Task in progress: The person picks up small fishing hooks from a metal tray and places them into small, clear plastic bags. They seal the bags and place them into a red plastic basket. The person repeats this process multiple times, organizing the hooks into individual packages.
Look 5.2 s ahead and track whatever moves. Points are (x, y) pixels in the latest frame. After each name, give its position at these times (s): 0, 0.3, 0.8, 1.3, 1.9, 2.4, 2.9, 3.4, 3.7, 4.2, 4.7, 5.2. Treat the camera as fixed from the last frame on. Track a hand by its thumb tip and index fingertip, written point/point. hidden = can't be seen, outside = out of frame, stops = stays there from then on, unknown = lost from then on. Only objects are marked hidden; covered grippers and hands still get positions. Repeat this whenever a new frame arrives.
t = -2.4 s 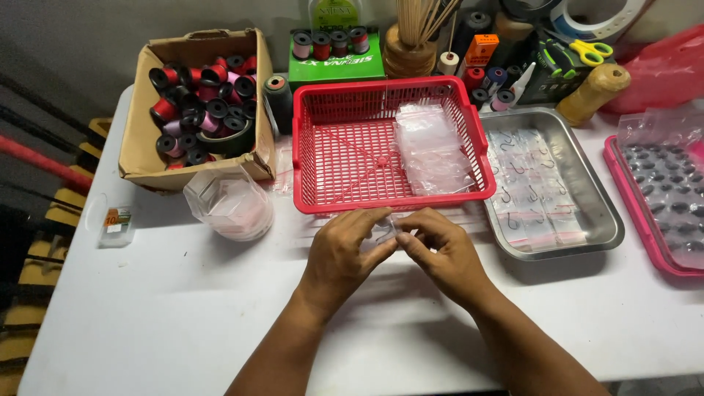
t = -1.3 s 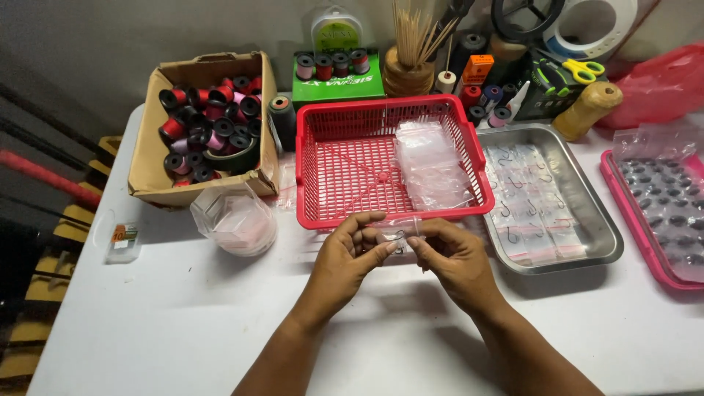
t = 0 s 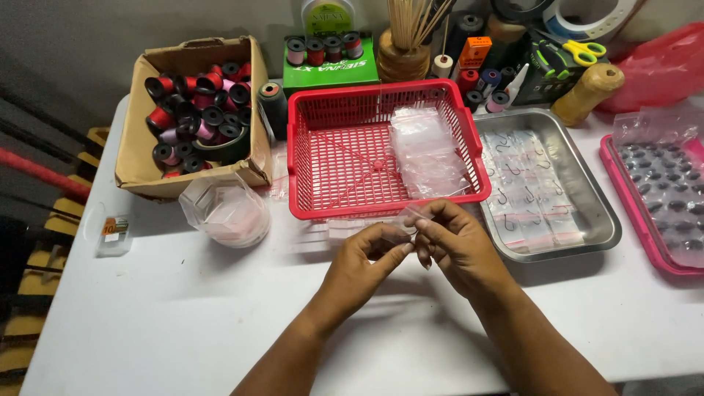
small clear zip bag with fishing hook: (405, 227) (398, 233) (396, 233) (393, 234) (397, 239) (394, 242) (393, 243) (393, 245) (395, 240) (399, 226) (398, 231) (403, 237)
left hand: (410, 247)/(410, 235) (401, 242)/(401, 233) (400, 251)/(398, 239) (393, 239)/(391, 231) (395, 238)/(393, 233) (396, 242)/(394, 240) (392, 240)/(388, 237) (393, 241)/(389, 239) (389, 233)/(387, 233) (395, 237)/(399, 214) (391, 232)/(392, 221) (396, 235)/(399, 231)
right hand: (419, 222)/(417, 216) (404, 233)/(404, 227) (415, 222)/(410, 217) (410, 230)/(406, 224) (406, 238)/(404, 229) (402, 240)/(403, 237) (402, 243)/(400, 232) (404, 240)/(404, 236) (404, 235)/(406, 233) (402, 232)/(401, 210) (407, 228)/(402, 223) (399, 237)/(398, 229)

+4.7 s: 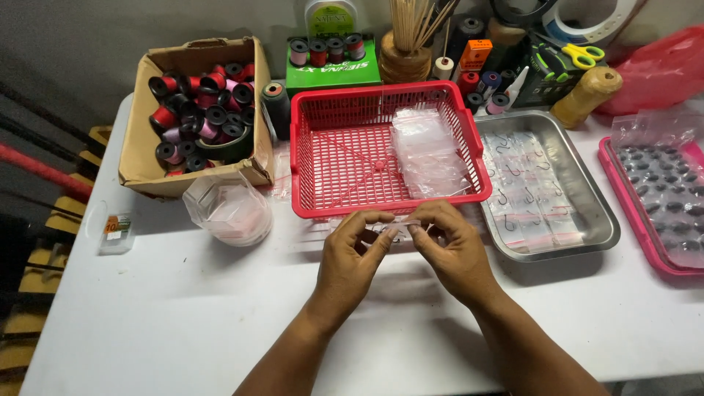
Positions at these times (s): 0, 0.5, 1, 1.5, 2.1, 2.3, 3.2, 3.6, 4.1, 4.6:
small clear zip bag with fishing hook: (400, 230) (406, 236) (405, 241) (405, 238) (404, 240) (404, 240) (404, 238) (401, 240) (397, 257) (409, 228)
left hand: (395, 230)/(395, 219) (399, 234)/(402, 230) (401, 238)/(400, 237) (396, 238)/(397, 237) (395, 236)/(396, 234) (393, 234)/(393, 231) (401, 233)/(396, 230) (396, 227)/(396, 226) (403, 233)/(408, 236) (393, 227)/(407, 236)
right hand: (410, 227)/(404, 222) (402, 235)/(401, 228) (407, 238)/(413, 232) (412, 233)/(422, 227) (414, 230)/(419, 225) (415, 231)/(420, 228) (407, 230)/(408, 230) (419, 224)/(409, 230) (415, 248)/(397, 236) (428, 230)/(424, 212)

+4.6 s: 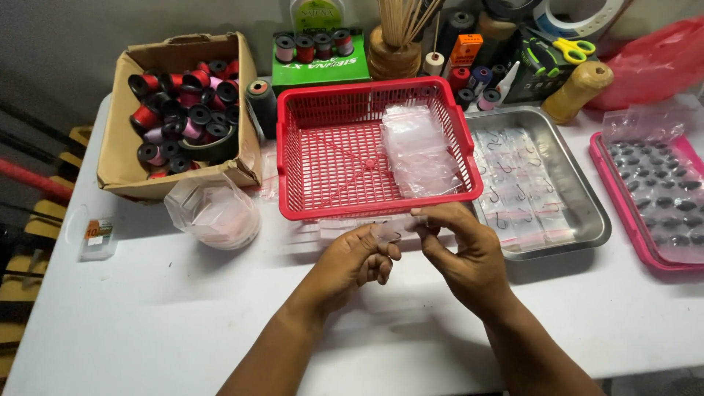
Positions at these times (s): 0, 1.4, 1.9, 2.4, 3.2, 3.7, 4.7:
small clear zip bag with fishing hook: (398, 229) (563, 217) (540, 214) (540, 217) (528, 223) stops
left hand: (382, 228)/(397, 236) (426, 276)/(433, 288) stops
right hand: (416, 232)/(412, 214) (583, 219)/(582, 214) (558, 220)/(561, 212) (550, 237)/(547, 225) (544, 244)/(536, 236) (535, 240)/(553, 245) (577, 189)/(571, 180)

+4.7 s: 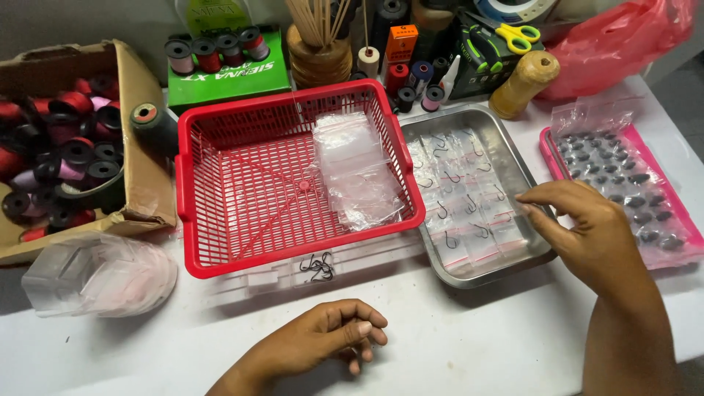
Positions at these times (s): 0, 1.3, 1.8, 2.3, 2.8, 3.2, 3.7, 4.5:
left hand: (371, 326)/(384, 329) (312, 296)/(318, 299) (270, 274)/(276, 268) (220, 278)/(219, 258) (276, 283)/(275, 269) (313, 286)/(311, 280) (308, 278)/(307, 276) (315, 283)/(315, 276)
right hand: (527, 210)/(521, 199) (341, 360)/(331, 282) (341, 290)/(344, 288) (309, 332)/(341, 337) (302, 338)/(337, 347) (303, 348)/(333, 343) (298, 353)/(332, 353) (314, 356)/(339, 345)

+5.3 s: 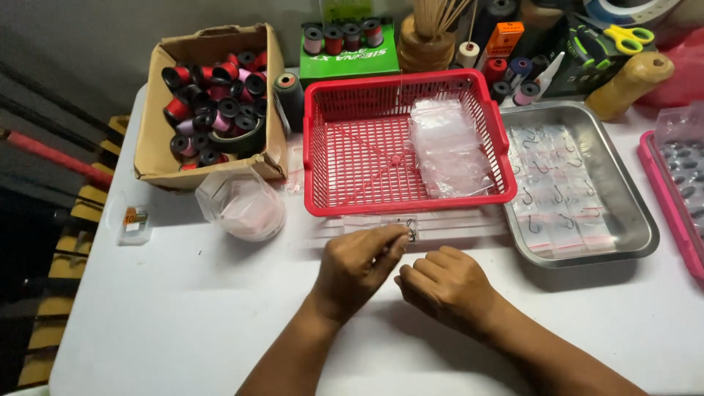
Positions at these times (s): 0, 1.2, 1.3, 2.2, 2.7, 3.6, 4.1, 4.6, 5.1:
small empty clear zip bag: hidden hidden hidden hidden (324, 170) (424, 231) (422, 230) (437, 250) (425, 227)
left hand: (408, 238)/(411, 232) (243, 203)/(246, 200) (241, 204)/(237, 203) (237, 205)/(212, 198) (305, 164)/(300, 157) (413, 228)/(410, 224) (412, 226)/(413, 228) (446, 261)/(438, 242) (419, 241)/(420, 230)
right hand: (396, 278)/(403, 272) (423, 266)/(428, 271) (425, 264)/(431, 267) (425, 259)/(433, 261) (425, 253)/(425, 255) (433, 226)/(433, 225) (440, 221)/(438, 232) (443, 220)/(462, 251) (437, 230)/(442, 208)

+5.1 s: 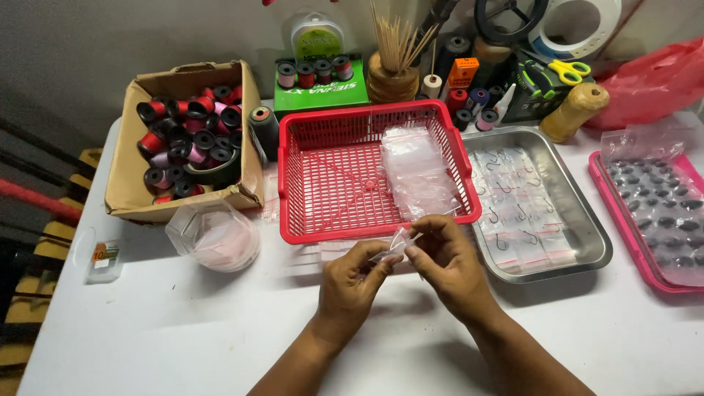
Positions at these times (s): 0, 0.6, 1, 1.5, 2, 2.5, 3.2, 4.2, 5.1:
small empty clear zip bag: (398, 247) (398, 255) (394, 249) (404, 254) (400, 254) (393, 252) (388, 262) (333, 245) (335, 244)
left hand: (393, 261)/(393, 250) (406, 272)/(400, 249) (393, 258)/(394, 251) (406, 270)/(397, 284) (382, 249)/(381, 260) (370, 240)/(367, 256) (401, 274)/(392, 243) (353, 245)/(343, 218) (354, 248)/(344, 223)
right hand: (410, 250)/(414, 229) (418, 240)/(418, 271) (401, 261)/(402, 249) (422, 256)/(392, 248) (414, 263)/(386, 256) (399, 266)/(382, 260) (398, 265)/(408, 291) (387, 258)/(390, 253) (385, 255)/(381, 246)

